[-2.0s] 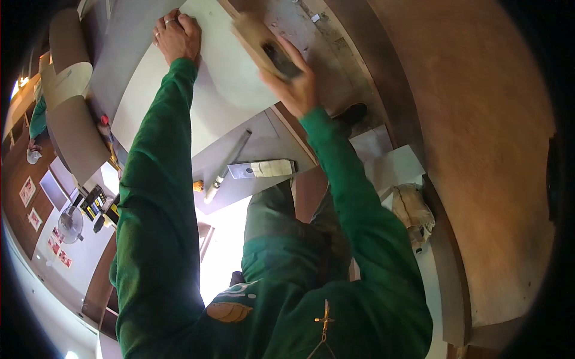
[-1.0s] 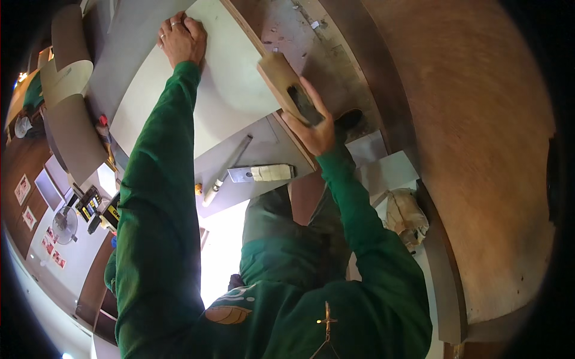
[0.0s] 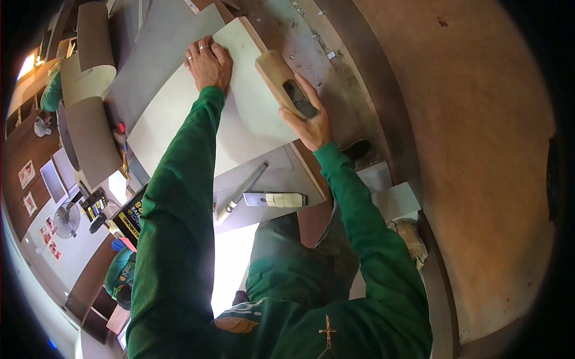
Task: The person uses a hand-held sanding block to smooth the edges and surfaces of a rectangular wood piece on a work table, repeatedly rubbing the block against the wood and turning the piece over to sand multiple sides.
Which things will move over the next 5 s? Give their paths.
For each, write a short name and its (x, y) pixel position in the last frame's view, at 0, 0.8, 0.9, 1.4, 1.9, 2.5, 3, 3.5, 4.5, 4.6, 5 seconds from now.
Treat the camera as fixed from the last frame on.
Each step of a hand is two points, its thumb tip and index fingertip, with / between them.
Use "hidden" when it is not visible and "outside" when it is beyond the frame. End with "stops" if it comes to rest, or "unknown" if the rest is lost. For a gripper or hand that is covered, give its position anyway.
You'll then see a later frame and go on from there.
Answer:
wooden hand plane: (287, 86) (313, 69) (337, 68) (349, 130) (313, 178) (270, 18) (301, 73) (307, 98) (320, 112) (313, 105) (318, 115)
left hand: (217, 46)/(211, 38) (220, 44)/(214, 32) (222, 48)/(219, 34) (322, 152)/(324, 128) (330, 165)/(332, 155) (215, 44)/(205, 39) stops
right hand: (282, 109)/(297, 73) (311, 88)/(325, 62) (331, 83)/(345, 62) (344, 150)/(364, 125) (337, 175)/(321, 140) (240, 17)/(269, 1) (283, 79)/(311, 61) (289, 101)/(320, 77) (298, 117)/(324, 92) (296, 110)/(320, 88) (298, 117)/(321, 91)

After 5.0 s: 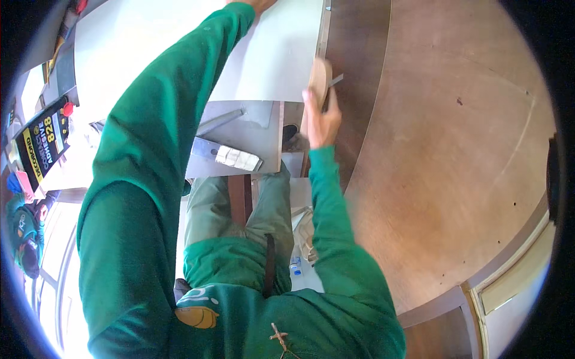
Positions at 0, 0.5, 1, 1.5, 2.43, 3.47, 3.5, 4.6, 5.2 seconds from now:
wooden hand plane: (319, 90) (316, 85) (327, 153) (326, 120) outside (332, 9) outside (336, 86) outside
left hand: outside outside (294, 72)/(314, 73) (309, 11)/(323, 2) outside outside outside outside outside
right hand: (305, 82)/(329, 72) (304, 88)/(318, 81) (320, 154)/(333, 147) (329, 119)/(325, 111) outside (324, 5)/(352, 9) outside/(352, 0) (333, 83)/(349, 82) outside

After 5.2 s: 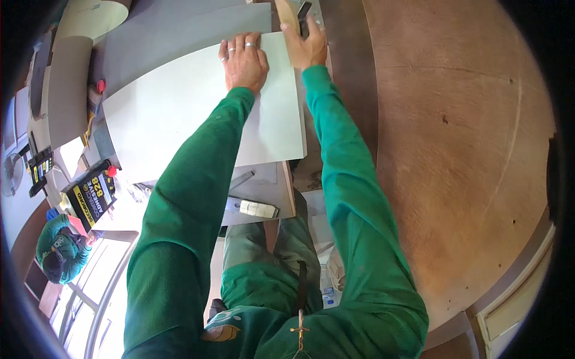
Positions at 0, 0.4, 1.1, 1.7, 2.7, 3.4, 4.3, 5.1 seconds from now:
wooden hand plane: (293, 25) (299, 45) (288, 44) (300, 103) (301, 142) (333, 183) (328, 140) (301, 78)
left hand: (257, 48)/(258, 33) (257, 53)/(257, 36) (258, 53)/(257, 36) (256, 52)/(255, 36) (248, 49)/(245, 35) (284, 70)/(291, 61) (274, 100)/(280, 88) (275, 98)/(278, 81)
right hand: (283, 30)/(309, 16) (285, 55)/(314, 40) (279, 53)/(309, 35) (287, 108)/(314, 88) (288, 141)/(314, 120) (327, 187)/(339, 182) (320, 134)/(337, 122) (295, 85)/(320, 67)

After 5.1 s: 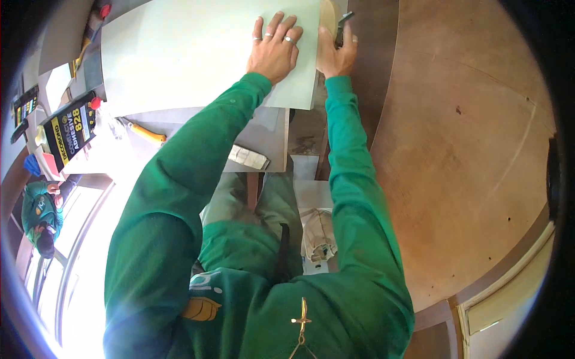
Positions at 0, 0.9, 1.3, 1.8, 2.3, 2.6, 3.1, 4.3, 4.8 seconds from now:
wooden hand plane: (330, 31) (157, 130) (108, 156) (118, 149) (109, 155) hidden hidden hidden hidden
dark sanding block: (92, 73) (92, 73) (92, 73) (85, 81) (306, 82) (310, 99) (316, 62) outside (324, 12)
left hand: (293, 47)/(300, 31) (178, 103)/(184, 90) (114, 141)/(114, 134) (112, 145)/(115, 138) (172, 76)/(165, 63) outside outside outside outside
right hand: (317, 38)/(344, 30) (187, 134)/(190, 97) (97, 92)/(90, 72) (83, 100)/(78, 73) (275, 89)/(305, 56) (285, 110)/(311, 80) (297, 57)/(319, 32) outside (307, 20)/(330, 3)

